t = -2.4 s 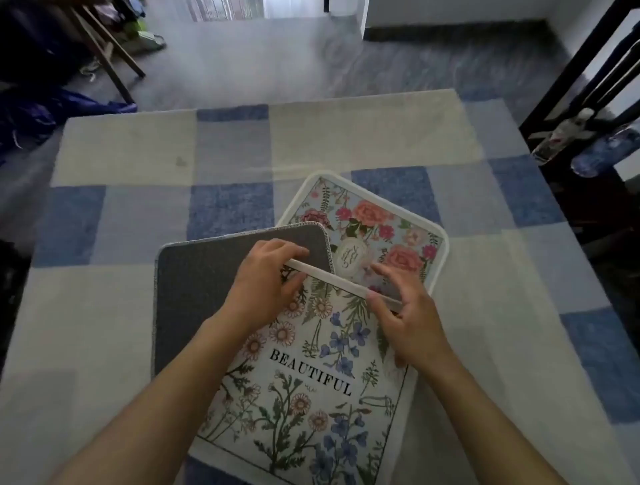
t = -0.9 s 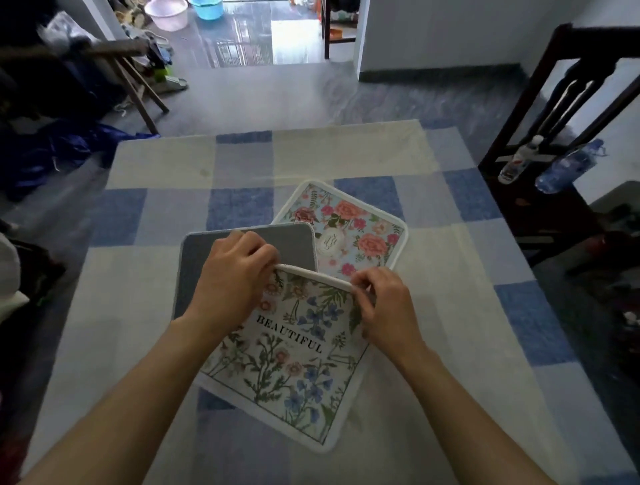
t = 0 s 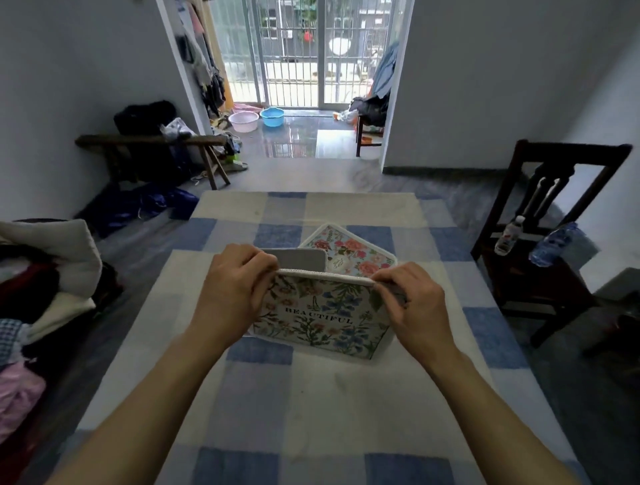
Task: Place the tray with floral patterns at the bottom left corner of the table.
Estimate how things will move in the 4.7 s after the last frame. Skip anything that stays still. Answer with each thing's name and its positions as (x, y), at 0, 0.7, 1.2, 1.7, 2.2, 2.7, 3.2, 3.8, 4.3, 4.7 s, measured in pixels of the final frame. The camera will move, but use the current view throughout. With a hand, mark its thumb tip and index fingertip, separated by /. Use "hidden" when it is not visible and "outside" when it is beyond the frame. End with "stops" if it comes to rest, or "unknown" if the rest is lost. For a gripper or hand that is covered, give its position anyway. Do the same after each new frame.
white wildflower mat with BEAUTIFUL lettering: (318, 316) (396, 436) outside outside outside outside (592, 272) (604, 255) (525, 291) (484, 310)
left hand: (271, 269)/(272, 268) (330, 331)/(327, 324) (563, 372)/(528, 356) outside/(609, 307) outside/(639, 285) (631, 297)/(622, 295) (575, 279)/(548, 289) (603, 288)/(604, 284) (502, 324)/(504, 318) (449, 342)/(446, 334)
right hand: (377, 284)/(376, 279) (495, 351)/(495, 349) outside outside outside outside/(639, 233) (539, 222)/(540, 222) (536, 214)/(537, 215) (460, 250)/(460, 252) (421, 268)/(419, 273)

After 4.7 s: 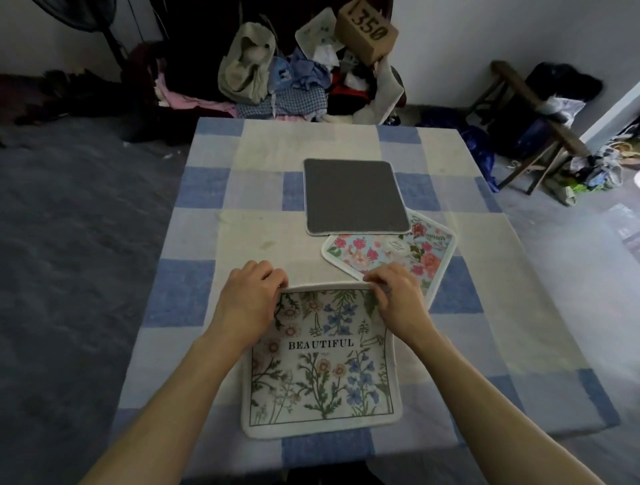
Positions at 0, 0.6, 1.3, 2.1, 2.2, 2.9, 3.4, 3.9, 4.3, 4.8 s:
white wildflower mat with BEAUTIFUL lettering: (321, 351) (320, 346) (319, 352) (320, 365) (320, 364) (320, 363) (332, 364) stops
left hand: (274, 290)/(281, 287) (276, 279)/(280, 277) (285, 302)/(283, 281) (274, 333)/(269, 312) (269, 342)/(264, 325) (267, 369)/(260, 356) (281, 374)/(274, 361) (302, 343)/(292, 327) (350, 293)/(347, 282) (375, 277)/(379, 271)
right hand: (374, 284)/(367, 281) (358, 278)/(351, 272) (351, 294)/(351, 277) (371, 340)/(374, 319) (377, 348)/(381, 333) (385, 365)/(388, 356) (407, 365)/(401, 350) (417, 353)/(420, 334) (422, 314)/(427, 297) (406, 311)/(414, 292)

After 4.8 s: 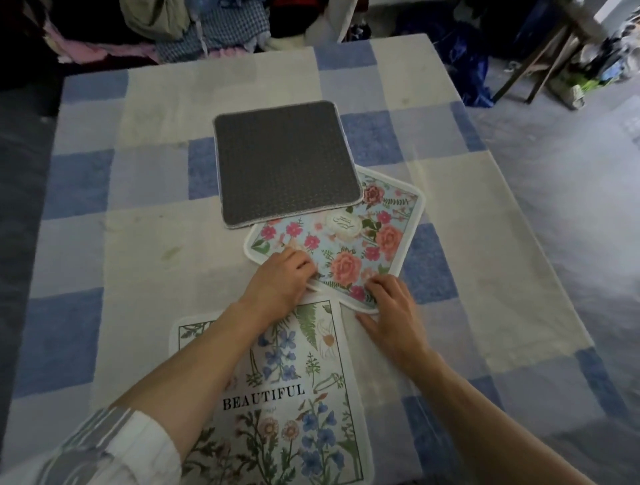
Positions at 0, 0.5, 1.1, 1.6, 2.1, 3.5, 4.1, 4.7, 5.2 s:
white wildflower mat with BEAUTIFUL lettering: (265, 403) (265, 403) (265, 403) (265, 403) (265, 402) (306, 388) (306, 389) stops
light blue mat with pink roses: (341, 226) (343, 215) (346, 208) (349, 202) stops
left hand: (311, 279)/(317, 267) (320, 271)/(324, 262) (333, 262)/(338, 251) (261, 350)/(266, 336) (199, 421)/(198, 412) (240, 423)/(226, 401) (240, 419)/(229, 395) (239, 425)/(228, 406) (245, 422)/(229, 399)
right hand: (357, 314)/(366, 286) (373, 290)/(372, 271) (396, 278)/(391, 257) (357, 346)/(358, 319) (338, 421)/(343, 391) (399, 389)/(391, 370) (369, 392)/(381, 367) (362, 386)/(376, 367) (361, 400)/(377, 371)

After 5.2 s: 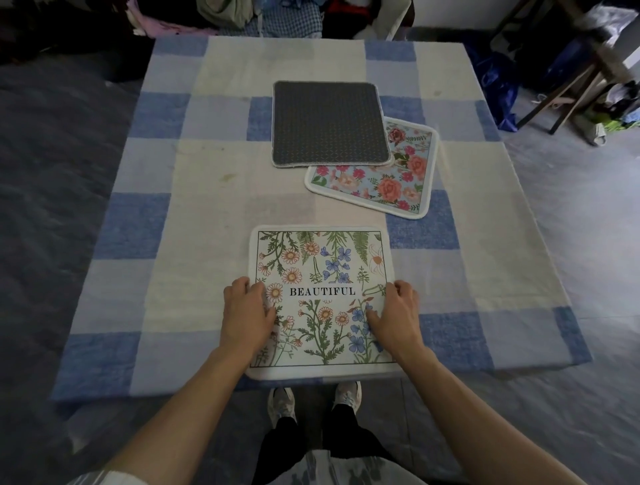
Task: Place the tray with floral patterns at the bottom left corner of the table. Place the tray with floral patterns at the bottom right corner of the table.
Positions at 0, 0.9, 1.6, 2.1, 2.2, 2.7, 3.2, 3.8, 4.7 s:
left hand: (273, 305)/(262, 287) (279, 316)/(268, 289) (303, 230)/(296, 220) (436, 180)/(419, 164) (465, 174)/(448, 164) (494, 169)/(475, 170) (597, 154)/(588, 160) outside/(638, 109) (512, 48)/(513, 47)
right hand: (367, 307)/(384, 289) (350, 327)/(385, 288) (417, 253)/(438, 229) (527, 197)/(537, 171) (547, 191)/(554, 166) (578, 179)/(578, 154) outside outside (564, 8)/outside

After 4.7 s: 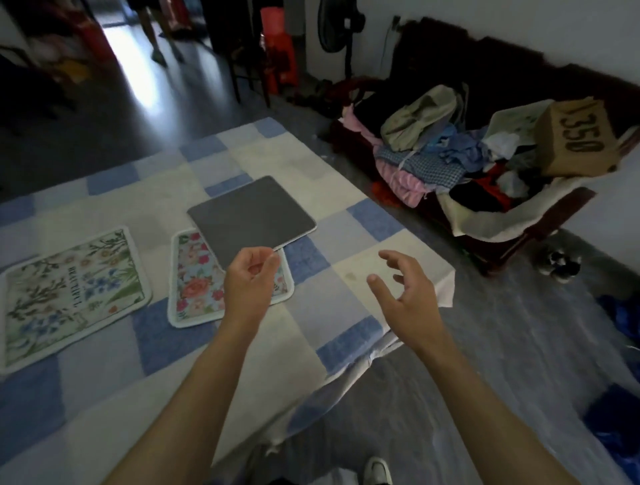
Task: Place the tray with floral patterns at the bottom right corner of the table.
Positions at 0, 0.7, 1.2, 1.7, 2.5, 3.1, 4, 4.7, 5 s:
left hand: (272, 255)/(272, 254) (285, 215)/(283, 214) (295, 194)/(292, 192) (353, 165)/(347, 167) (340, 165)/(335, 169) (312, 186)/(300, 195) (305, 207)/(293, 215) (306, 210)/(297, 215) (301, 211)/(298, 211)
right hand: (371, 274)/(379, 253) (365, 204)/(363, 188) (357, 170)/(353, 158) (391, 154)/(380, 145) (368, 132)/(354, 124) (315, 144)/(301, 143) (284, 185)/(274, 188) (283, 185)/(270, 187) (277, 185)/(272, 185)

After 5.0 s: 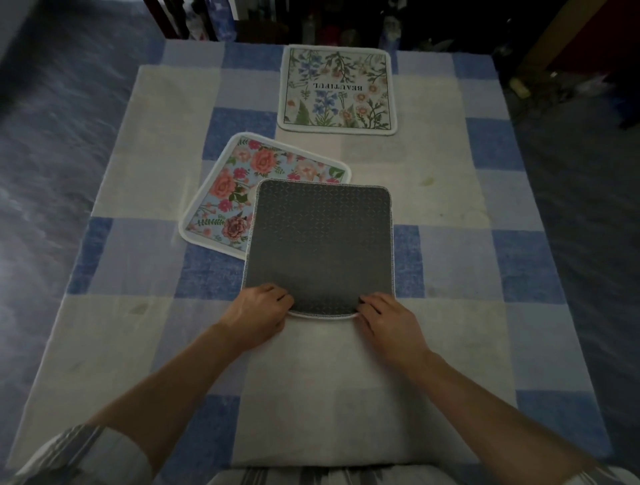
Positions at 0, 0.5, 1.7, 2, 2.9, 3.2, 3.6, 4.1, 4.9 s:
white floral mat with gray backing: (320, 246) (320, 226) (329, 413) (329, 478) (309, 359) (315, 349) (330, 334) (331, 328) (331, 328)
left hand: (274, 317)/(277, 313) (258, 272)/(264, 264) outside outside (250, 312)/(254, 308) (268, 282)/(275, 276) (295, 256)/(305, 249) (300, 254)/(309, 244) (265, 302)/(271, 290)
right hand: (363, 324)/(362, 313) (378, 276)/(373, 266) outside/(489, 461) outside (393, 318)/(388, 311) (401, 304)/(398, 297) (421, 280)/(418, 274) (413, 276)/(413, 264) (393, 345)/(402, 329)

